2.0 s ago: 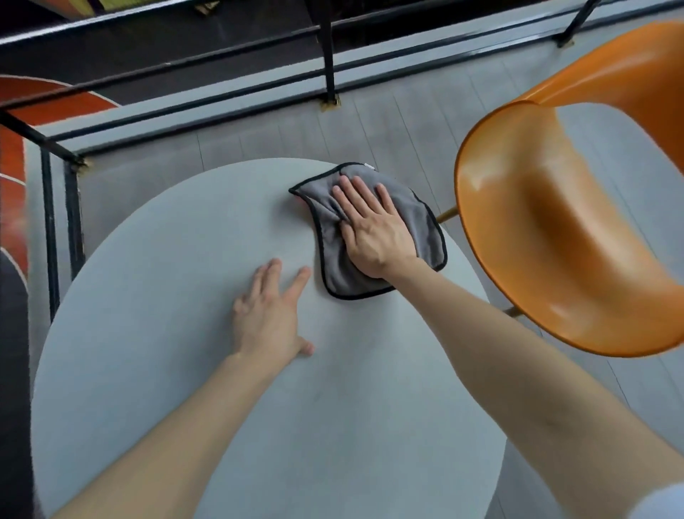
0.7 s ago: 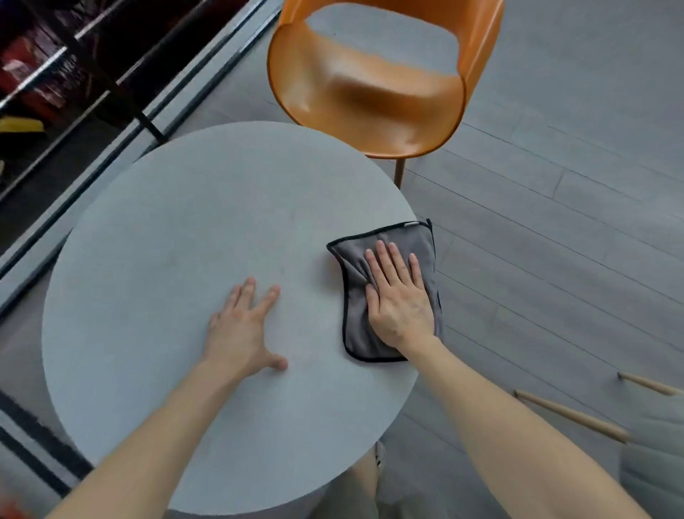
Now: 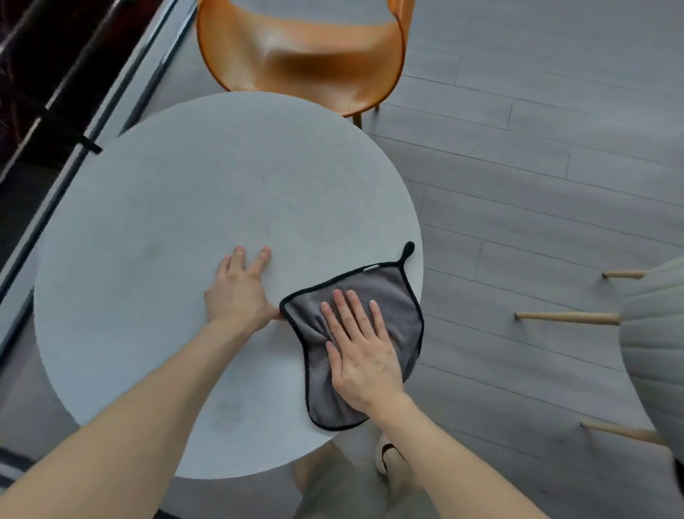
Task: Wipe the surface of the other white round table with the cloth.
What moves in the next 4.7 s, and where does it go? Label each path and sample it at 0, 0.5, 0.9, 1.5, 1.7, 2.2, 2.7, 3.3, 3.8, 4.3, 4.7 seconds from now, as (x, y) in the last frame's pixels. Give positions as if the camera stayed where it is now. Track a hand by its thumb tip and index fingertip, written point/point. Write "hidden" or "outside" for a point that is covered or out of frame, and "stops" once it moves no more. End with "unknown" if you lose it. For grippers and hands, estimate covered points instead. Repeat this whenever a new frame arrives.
gray cloth with black trim: (356, 340) (344, 248) (186, 276) (282, 190) (164, 201) (294, 155) (249, 240) (343, 349) (218, 327) (203, 408) (203, 416)
left hand: (304, 312)/(267, 239) (178, 295)/(163, 230) (138, 312)/(122, 254) (146, 306)/(121, 232) (146, 310)/(125, 244) (148, 305)/(127, 229) (147, 302)/(129, 230) (145, 315)/(163, 234) (148, 313)/(176, 236) (133, 325)/(207, 270) (181, 350)/(276, 326)
right hand: (332, 339)/(333, 300) (317, 230)/(334, 201) (150, 278)/(146, 244) (250, 176)/(264, 149) (125, 203)/(124, 178) (268, 139)/(276, 116) (226, 225)/(241, 196) (334, 330)/(365, 313) (200, 314)/(222, 287) (201, 386)/(234, 378) (204, 393)/(238, 390)

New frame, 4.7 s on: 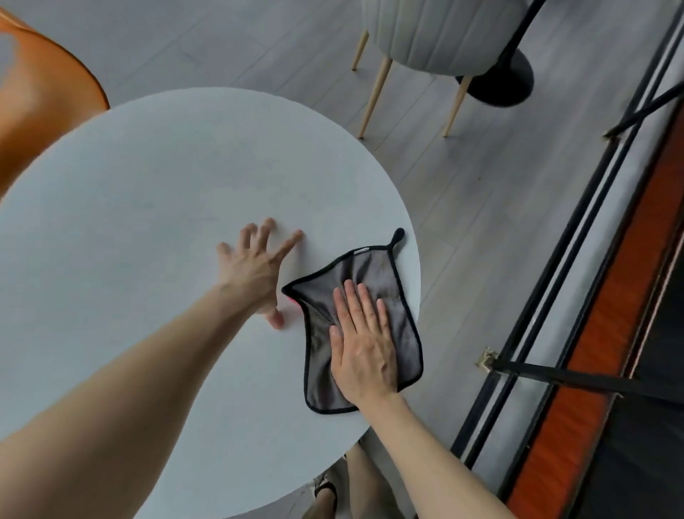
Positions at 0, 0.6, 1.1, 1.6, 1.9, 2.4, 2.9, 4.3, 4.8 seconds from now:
gray cloth with black trim: (358, 326) (322, 157) (384, 238) (343, 392) (347, 376) (310, 414) (185, 447) (174, 259) (134, 449)
left hand: (290, 330)/(304, 224) (291, 319)/(302, 212) (294, 328)/(307, 222) (290, 336)/(300, 242) (214, 370)/(204, 367) (100, 451)/(92, 408) (85, 426)/(87, 376) (89, 422)/(68, 320) outside
right hand: (337, 324)/(346, 286) (301, 147)/(306, 118) (378, 226)/(390, 198) (330, 382)/(355, 348) (333, 369)/(356, 336) (285, 411)/(304, 370) (156, 443)/(170, 397) (141, 264)/(147, 228) (112, 461)/(96, 421)

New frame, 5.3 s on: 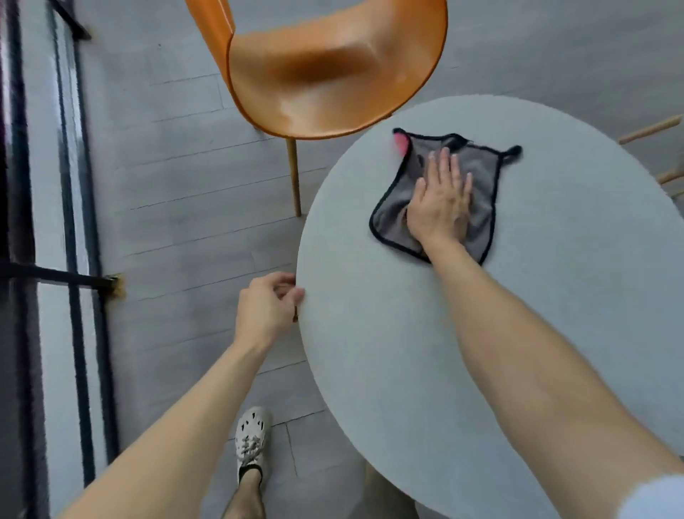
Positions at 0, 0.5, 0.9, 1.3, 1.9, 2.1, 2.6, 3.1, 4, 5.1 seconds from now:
gray cloth with black trim: (440, 196) (409, 161) (357, 239) (347, 332) (444, 476) (498, 484) (621, 428) (658, 313) (620, 199) (475, 122)
left hand: (297, 288)/(299, 275) (300, 286)/(304, 292) (299, 291)/(286, 308) (248, 302)/(258, 285) (369, 407)/(387, 381) (442, 421)/(461, 388) (518, 432)/(564, 343) (524, 435)/(552, 338) (638, 276)/(594, 190) (521, 179)/(453, 192)
right hand: (421, 177)/(434, 153) (389, 149)/(388, 122) (335, 240)/(333, 205) (322, 333)/(334, 295) (421, 478)/(456, 458) (493, 491)/(532, 492) (643, 430)/(677, 430) outside/(677, 308) (628, 183)/(621, 188) (472, 106)/(466, 111)

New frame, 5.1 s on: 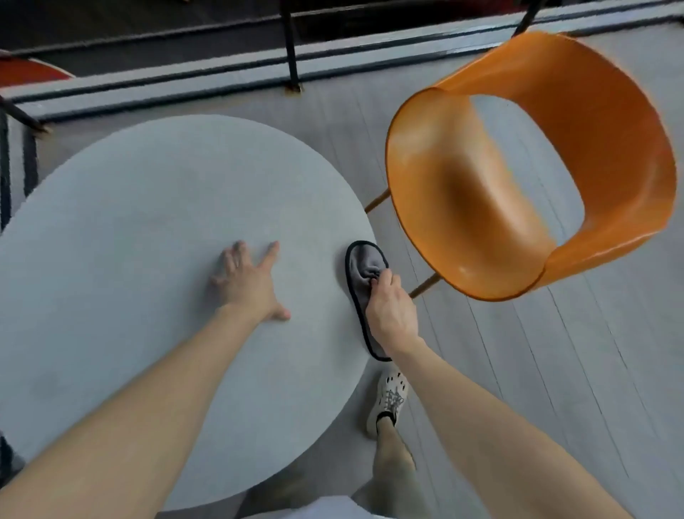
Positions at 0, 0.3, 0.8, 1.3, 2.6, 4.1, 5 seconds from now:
gray cloth with black trim: (370, 291) (364, 240) (329, 174) (329, 178) (165, 139) (12, 333) (209, 236)
left hand: (294, 316)/(274, 238) (297, 311)/(277, 234) (299, 255)/(269, 221) (299, 208)/(241, 144) (252, 197)/(172, 179) (161, 234)/(136, 273) (253, 185)/(290, 250)
right hand: (381, 282)/(382, 284) (374, 229)/(374, 231) (322, 162)/(324, 171) (334, 162)/(333, 175) (166, 130)/(154, 130) (75, 330)/(72, 357) (232, 224)/(234, 249)

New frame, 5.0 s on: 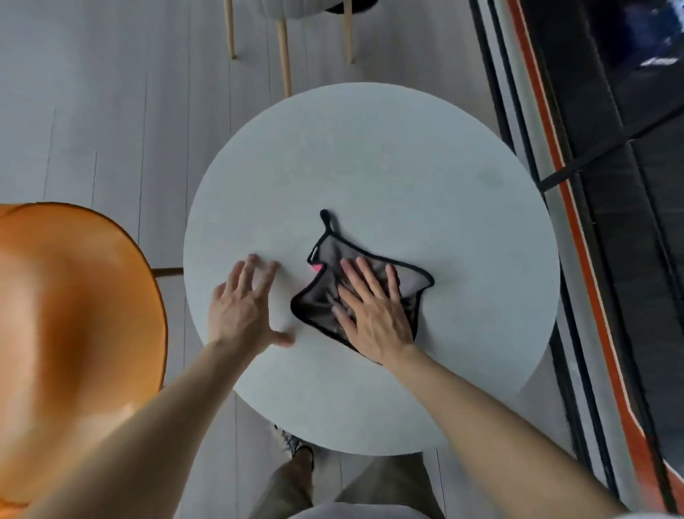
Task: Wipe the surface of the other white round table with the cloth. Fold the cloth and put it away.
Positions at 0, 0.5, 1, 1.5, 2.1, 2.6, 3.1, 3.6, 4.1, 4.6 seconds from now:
gray cloth with black trim: (361, 296) (306, 204) (463, 181) (410, 276) (356, 356) (363, 367) (313, 386) (295, 329) (295, 179) (311, 196)
left hand: (304, 342)/(274, 252) (296, 346)/(252, 259) (299, 339)/(245, 266) (298, 339)/(243, 264) (276, 347)/(269, 341) (304, 377)/(296, 394) (264, 391)/(265, 389) (229, 314)/(228, 315) (232, 117)/(221, 127) (298, 163)/(316, 132)
right hand: (336, 304)/(339, 282) (287, 221)/(285, 200) (439, 179)/(450, 170) (392, 287)/(391, 261) (334, 398)/(338, 345) (395, 379)/(424, 353) (368, 375)/(382, 377) (358, 314)/(371, 317) (375, 224)/(376, 217) (348, 209)/(349, 234)

